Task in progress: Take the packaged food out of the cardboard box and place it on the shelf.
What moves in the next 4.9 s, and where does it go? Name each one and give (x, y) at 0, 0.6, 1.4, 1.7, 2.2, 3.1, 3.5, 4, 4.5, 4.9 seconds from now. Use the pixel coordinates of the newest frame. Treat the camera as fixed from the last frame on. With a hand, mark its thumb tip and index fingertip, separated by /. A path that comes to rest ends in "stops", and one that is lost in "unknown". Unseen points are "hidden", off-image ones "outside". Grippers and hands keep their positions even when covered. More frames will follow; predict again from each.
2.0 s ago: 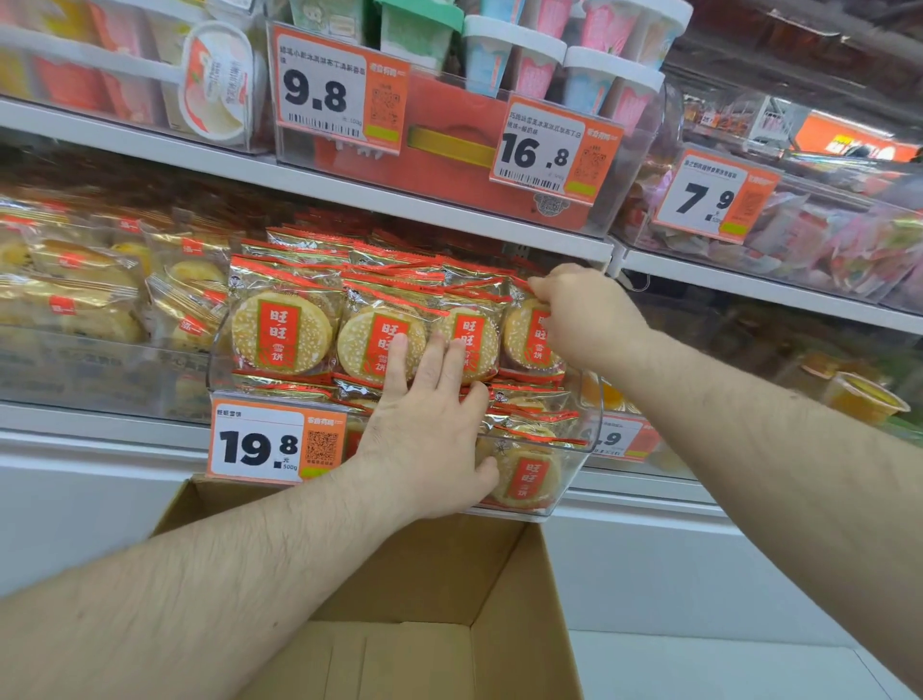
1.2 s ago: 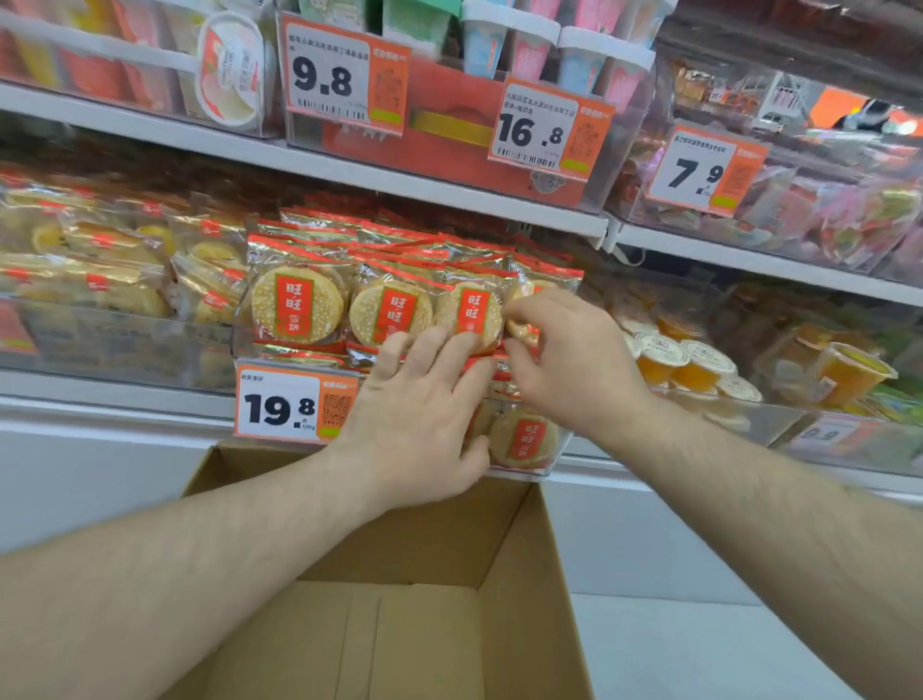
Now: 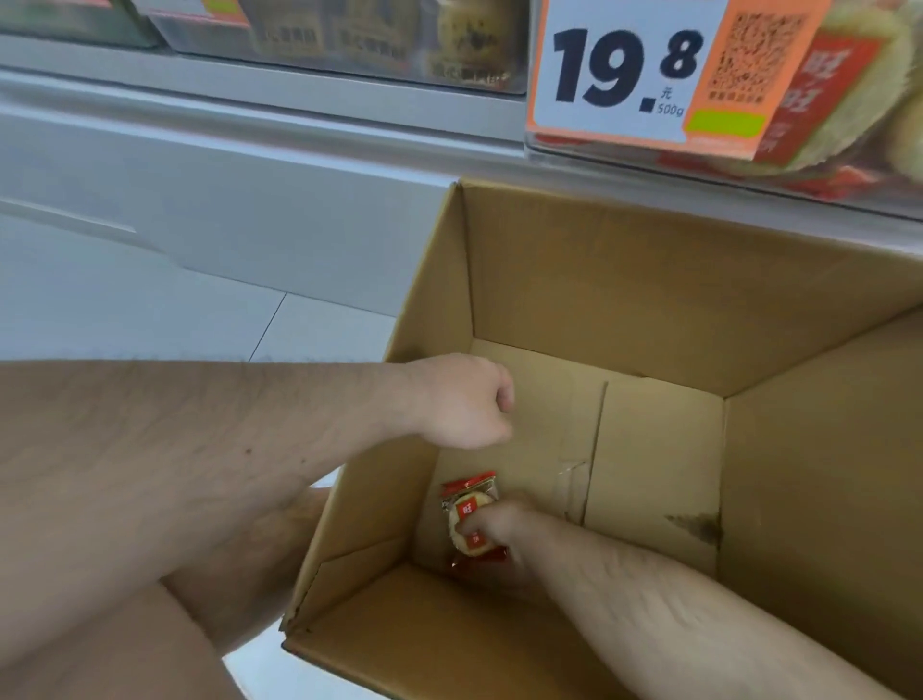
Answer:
red-trimmed rice cracker packet: (472, 520) (851, 400) hidden outside outside outside outside stops
red-trimmed rice cracker packet: hidden (673, 340) outside outside outside outside outside stops
clear plastic bin of rice crackers: (764, 94) (764, 94) (764, 94) (764, 94) (764, 94) (764, 94) (832, 86) outside (843, 34) (855, 32)
left hand: (500, 422)/(515, 405) (795, 399)/(773, 331) outside unknown
right hand: (451, 534)/(474, 520) (769, 434)/(729, 367) unknown

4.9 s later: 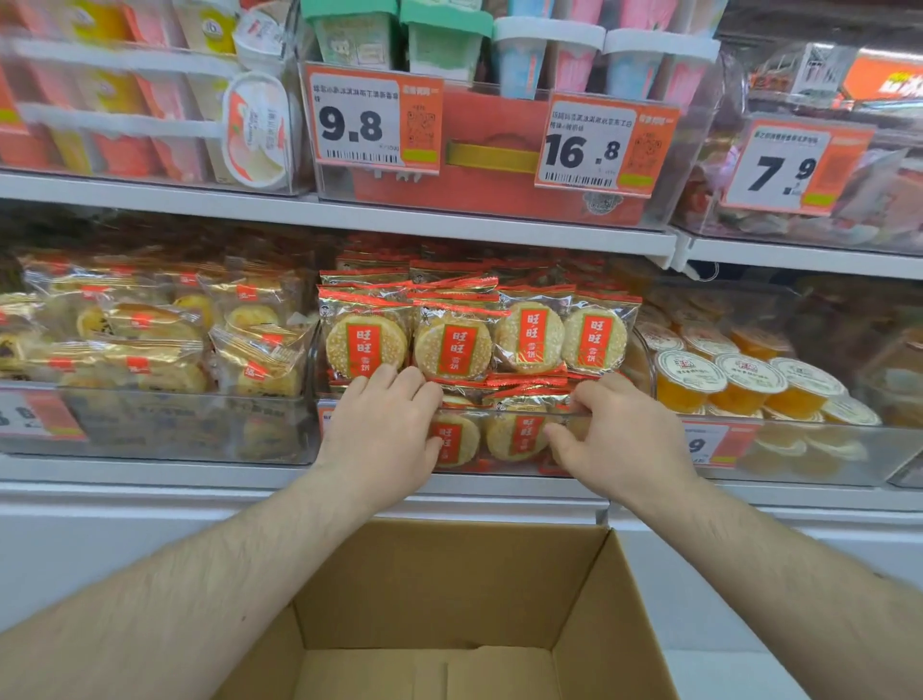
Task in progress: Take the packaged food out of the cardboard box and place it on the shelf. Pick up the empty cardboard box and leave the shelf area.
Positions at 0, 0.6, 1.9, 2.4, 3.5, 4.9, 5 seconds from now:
brown cardboard box: (430, 635) (430, 635) (430, 635) (430, 635) (430, 635) outside outside
left hand: (435, 437)/(424, 405) (480, 354)/(481, 289) (414, 610)/(418, 494) outside/(398, 603) (463, 440)/(470, 361) unknown
right hand: (548, 418)/(577, 409) (497, 341)/(507, 290) (456, 597)/(476, 487) outside/(448, 619) (493, 392)/(516, 322) unknown

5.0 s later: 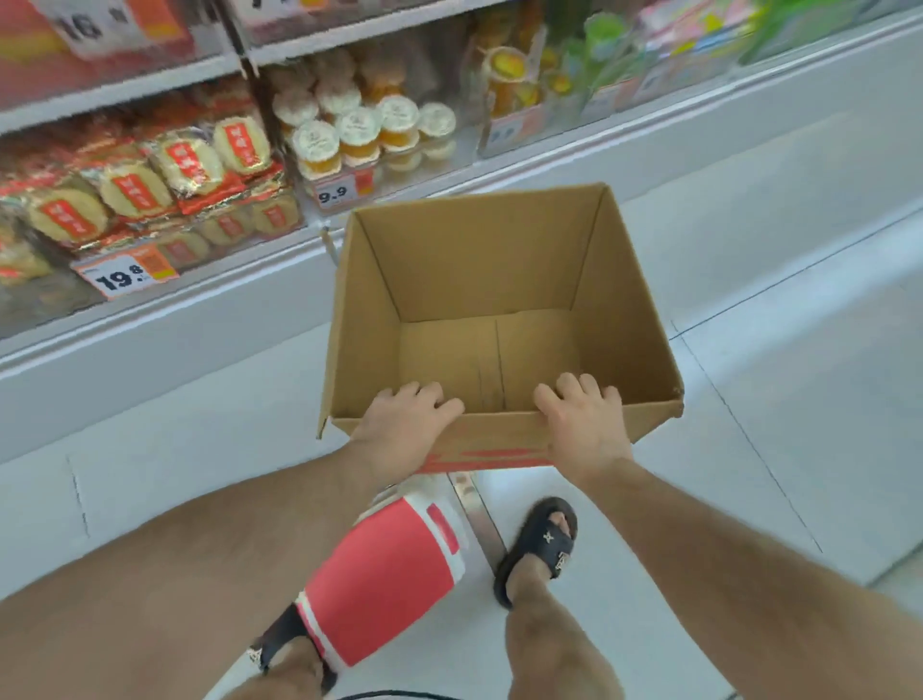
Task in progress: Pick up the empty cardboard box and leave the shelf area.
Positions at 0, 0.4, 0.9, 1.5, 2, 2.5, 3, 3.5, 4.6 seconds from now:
brown cardboard box: (495, 329) (762, 295) outside outside outside outside outside outside outside
left hand: (404, 431)/(450, 408) (824, 346)/(861, 338) outside outside outside outside outside outside outside
right hand: (557, 426)/(538, 397) (854, 428)/(868, 374) outside outside outside outside outside outside outside

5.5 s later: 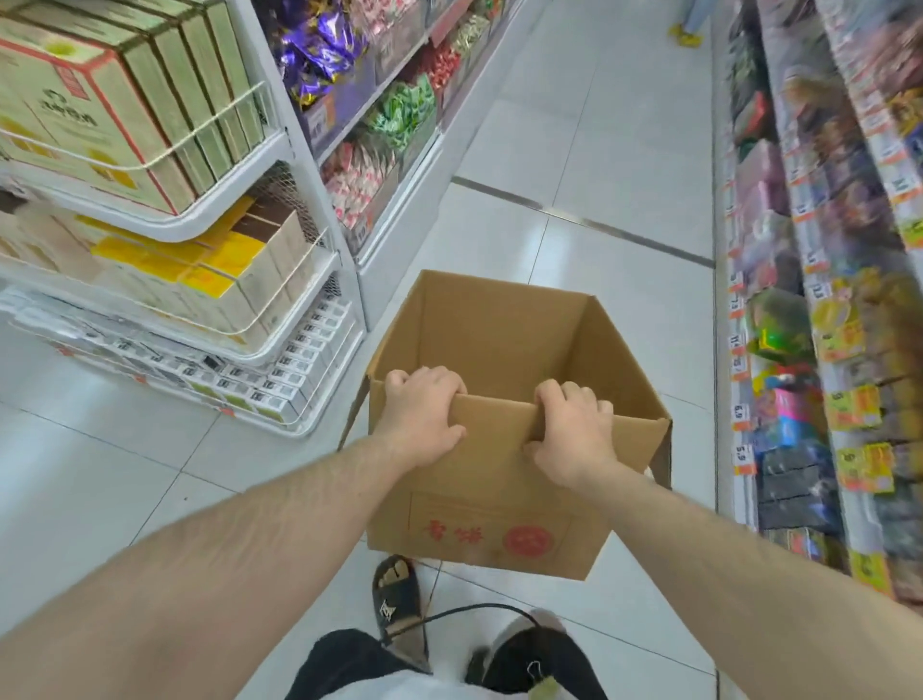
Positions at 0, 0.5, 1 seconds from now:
brown cardboard box: (505, 416) (464, 326) (398, 363)
left hand: (469, 422)/(463, 397) (429, 355)/(425, 339) (352, 418)/(358, 414)
right hand: (535, 439)/(536, 401) (485, 355)/(477, 340) (408, 431)/(394, 421)

